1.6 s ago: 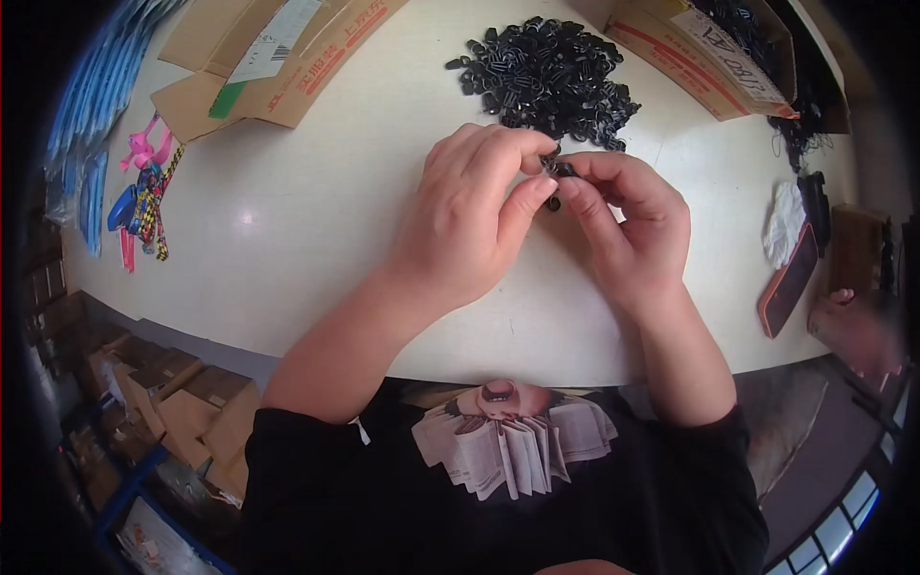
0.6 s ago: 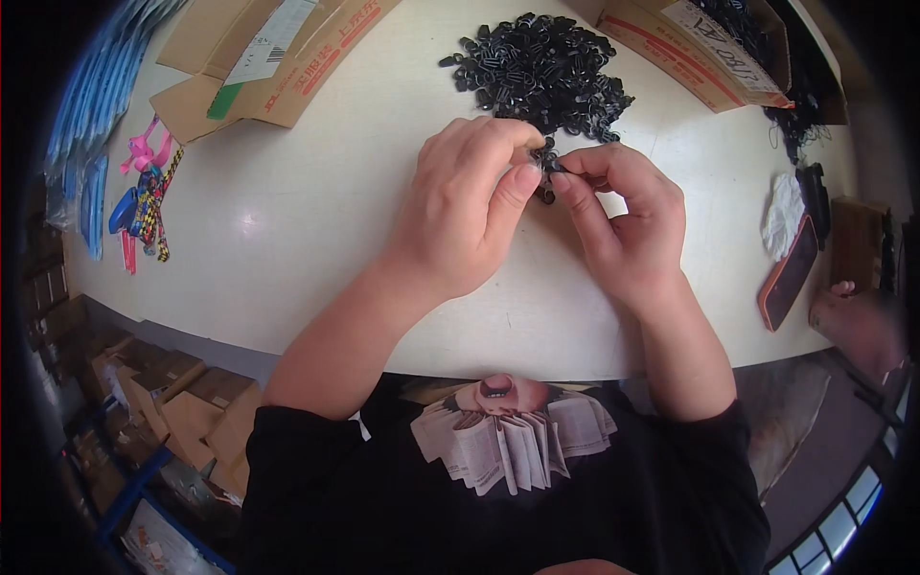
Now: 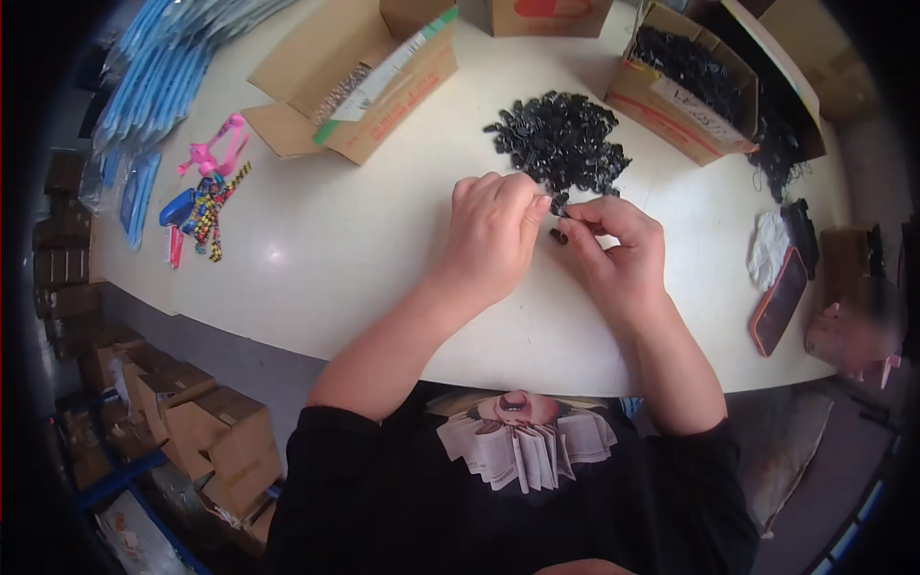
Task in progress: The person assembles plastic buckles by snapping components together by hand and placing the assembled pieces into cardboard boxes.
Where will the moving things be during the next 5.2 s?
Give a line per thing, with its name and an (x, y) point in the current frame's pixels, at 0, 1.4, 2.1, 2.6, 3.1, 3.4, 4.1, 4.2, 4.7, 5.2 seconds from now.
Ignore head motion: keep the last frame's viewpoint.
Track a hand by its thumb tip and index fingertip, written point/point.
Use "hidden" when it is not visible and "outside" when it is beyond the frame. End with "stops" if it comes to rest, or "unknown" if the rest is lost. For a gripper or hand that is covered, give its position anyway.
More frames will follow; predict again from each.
black plastic buckle clip: (558, 236) (570, 236) (570, 217) (573, 221) (565, 211) (574, 209) stops
left hand: (541, 199)/(531, 205) (562, 248)/(560, 233) (563, 212)/(563, 209) (561, 212)/(569, 212) (553, 208)/(557, 214) (562, 212)/(565, 213) (556, 210)/(554, 206) (558, 212)/(555, 202) (558, 216)/(563, 201) (552, 218)/(563, 206)
right hand: (567, 224)/(572, 216) (596, 201)/(597, 194) (571, 230)/(574, 211) (570, 233)/(575, 206) (574, 226)/(573, 209) (577, 221)/(580, 207) (577, 223)/(580, 211) (576, 222)/(578, 211) (575, 217)/(567, 218) (574, 220)/(569, 222)

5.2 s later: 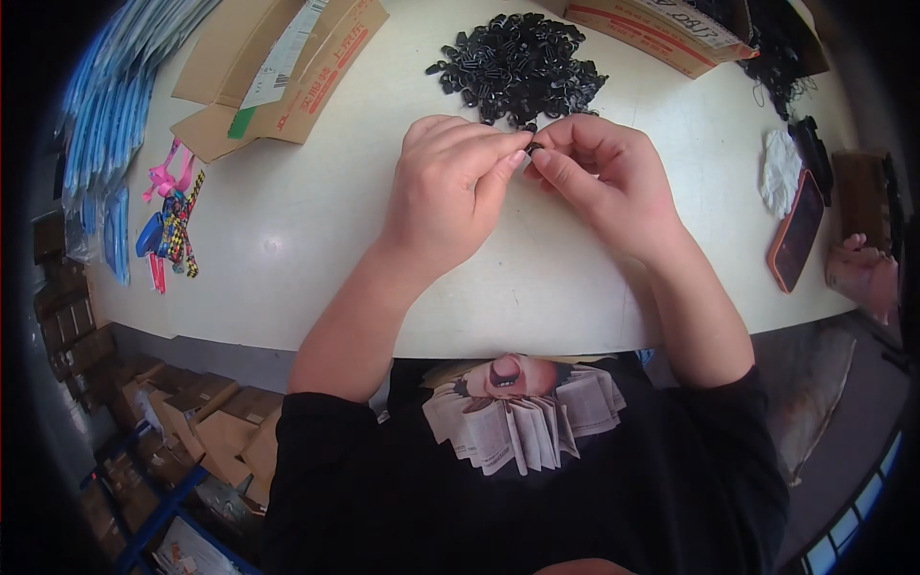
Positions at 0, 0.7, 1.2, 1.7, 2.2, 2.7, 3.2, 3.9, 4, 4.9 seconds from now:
black plastic buckle clip: (535, 148) (527, 153) (521, 154) (527, 144) (525, 142) (527, 137) (524, 146) outside outside hidden
left hand: (511, 157)/(521, 141) (503, 151)/(512, 142) (493, 148)/(502, 142) (513, 149)/(518, 125) (518, 148)/(509, 145) (517, 145)/(515, 134) (508, 152)/(503, 145) (202, 64)/(189, 54) (242, 50)/(225, 26) (499, 156)/(498, 139)
right hand: (538, 156)/(534, 158) (535, 168)/(539, 159) (526, 173)/(533, 160) (537, 154)/(536, 134) (540, 152)/(544, 143) (542, 150)/(547, 139) (537, 161)/(541, 149) outside outside (538, 145)/(537, 144)

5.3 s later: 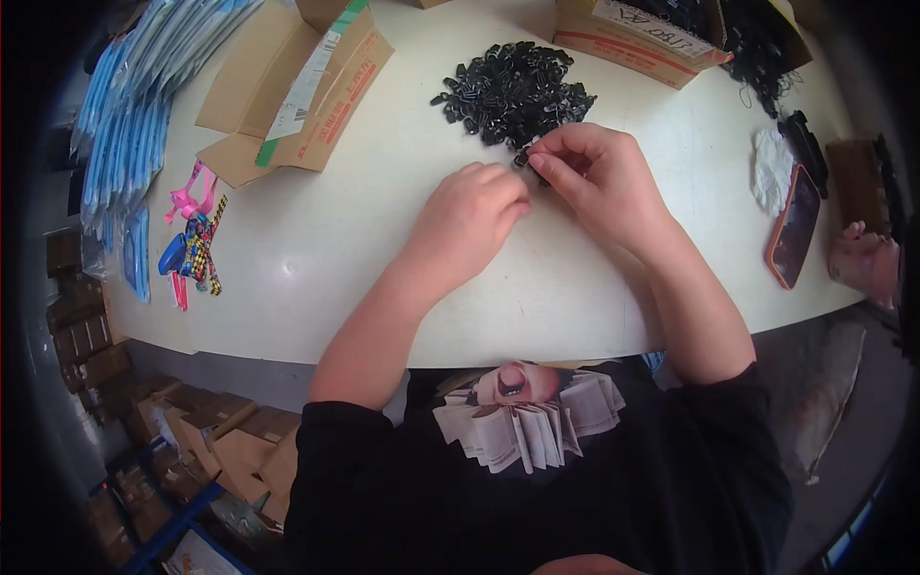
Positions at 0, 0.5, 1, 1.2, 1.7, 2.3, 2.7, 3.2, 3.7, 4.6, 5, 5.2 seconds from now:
black plastic buckle clip: (536, 172) (523, 169) (518, 177) (521, 169) (526, 164) (526, 168) (520, 179) (518, 177) (520, 172) stops
left hand: (518, 208)/(516, 198) (500, 167)/(504, 160) (503, 170)/(491, 145) (502, 173)/(485, 137) (513, 177)/(508, 173) (500, 177)/(506, 176) (499, 177)/(503, 176) (502, 180)/(500, 184) (504, 183)/(502, 170) (495, 185)/(503, 175) (489, 172)/(490, 173) (493, 173)/(494, 167)
right hand: (538, 163)/(535, 156) (521, 187)/(520, 168) (518, 194)/(517, 169) (525, 183)/(521, 163) (530, 177)/(525, 159) (529, 182)/(525, 166) (521, 191)/(521, 182) (520, 188)/(523, 179) (521, 179)/(521, 184) (518, 190)/(524, 187) (513, 194)/(526, 186) (519, 184)/(532, 179)

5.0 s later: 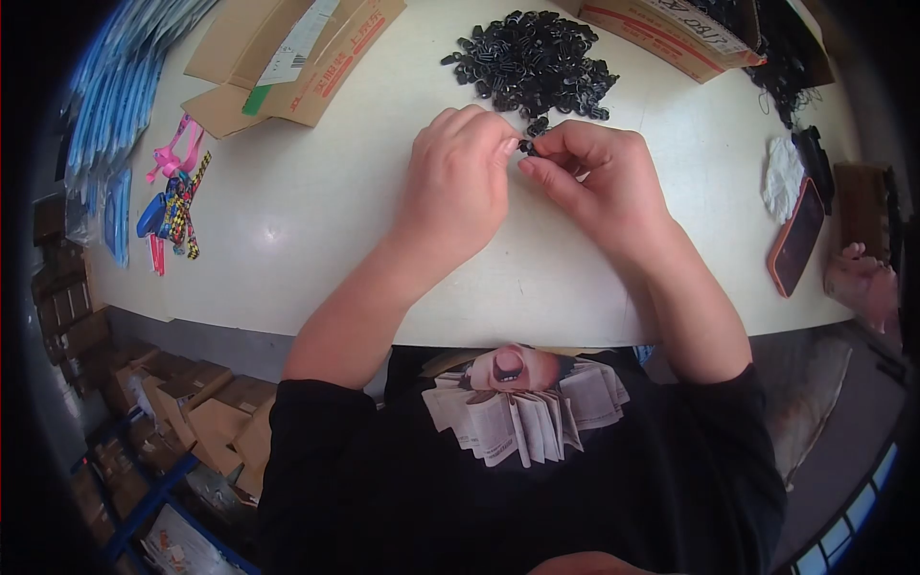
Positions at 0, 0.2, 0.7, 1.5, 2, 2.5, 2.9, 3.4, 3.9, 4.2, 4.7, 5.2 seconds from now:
black plastic buckle clip: (526, 147) (530, 140) (533, 134) (530, 131) (603, 73) hidden hidden hidden hidden hidden hidden hidden
left hand: (503, 138)/(503, 139) (507, 140)/(509, 133) (518, 138)/(513, 133) (521, 143)/(515, 131) (421, 73)/(416, 84) (323, 34)/(318, 14) (527, 144)/(523, 126) (524, 144)/(524, 130) (525, 149)/(525, 135) (525, 146)/(523, 136) (521, 149)/(519, 141) (520, 155)/(532, 129)
right hand: (527, 164)/(541, 158) (534, 155)/(548, 151) (541, 144)/(546, 131) (544, 143)/(548, 134) (609, 84)/(608, 71) (700, 15)/(699, 4) (583, 106)/(582, 88) (559, 149)/(550, 130) (550, 147)/(551, 145) (551, 148)/(549, 151) stops

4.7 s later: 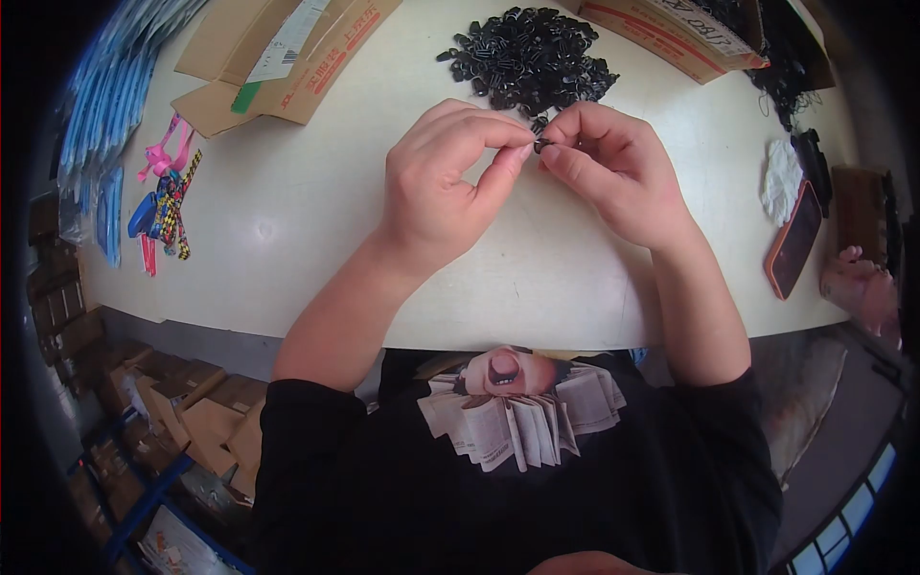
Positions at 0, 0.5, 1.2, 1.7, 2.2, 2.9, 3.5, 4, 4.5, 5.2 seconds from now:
black plastic buckle clip: (542, 144) (541, 144) (543, 143) (532, 145) (537, 129) (540, 137) (522, 147) hidden hidden hidden
left hand: (518, 149)/(517, 141) (517, 155)/(530, 129) (519, 149)/(523, 147) (506, 147)/(513, 142) (522, 144)/(519, 124) (519, 140)/(513, 139) (497, 123)/(490, 129) (214, 35)/(213, 29) (523, 152)/(533, 129) (534, 133)/(530, 115)
right hand: (545, 154)/(549, 158) (543, 148)/(546, 157) (543, 151)/(550, 153) (535, 163)/(545, 152) (545, 143)/(544, 123) (544, 148)/(549, 137) (538, 158)/(544, 144) outside (622, 79)/(627, 65) (581, 119)/(580, 119)

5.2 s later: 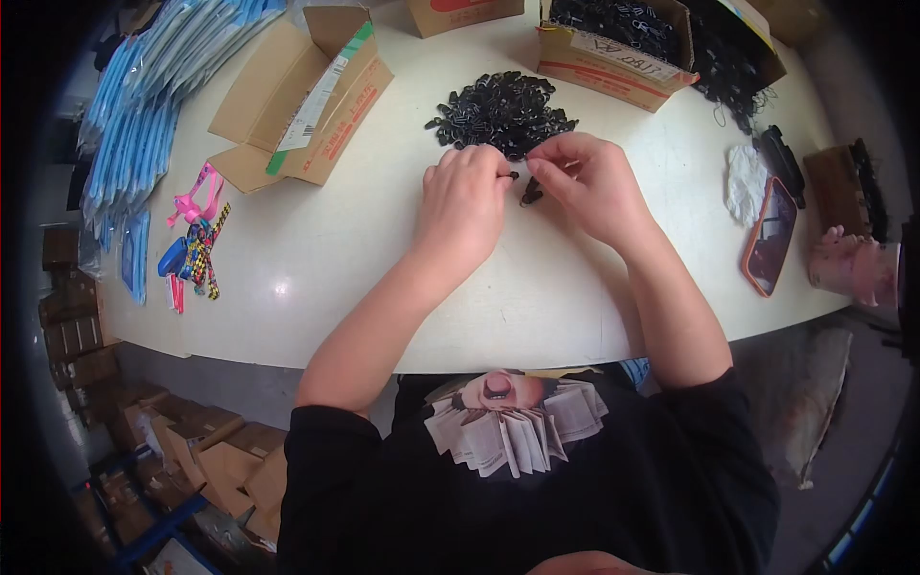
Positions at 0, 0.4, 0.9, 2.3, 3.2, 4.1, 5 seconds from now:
black plastic buckle clip: (512, 175) (488, 175) (499, 172) (508, 187) (508, 185) (507, 185) (500, 184)
left hand: (504, 181)/(498, 166) (484, 181)/(475, 168) (494, 192)/(490, 183) (493, 193)/(488, 191) (494, 197)/(494, 186) (490, 192)/(493, 184) (478, 187)/(487, 178)
right hand: (535, 164)/(537, 164) (506, 186)/(504, 196) (507, 173)/(498, 177) (512, 182)/(512, 191) (506, 189)/(513, 197) (506, 189)/(512, 197) (503, 189)/(505, 193)

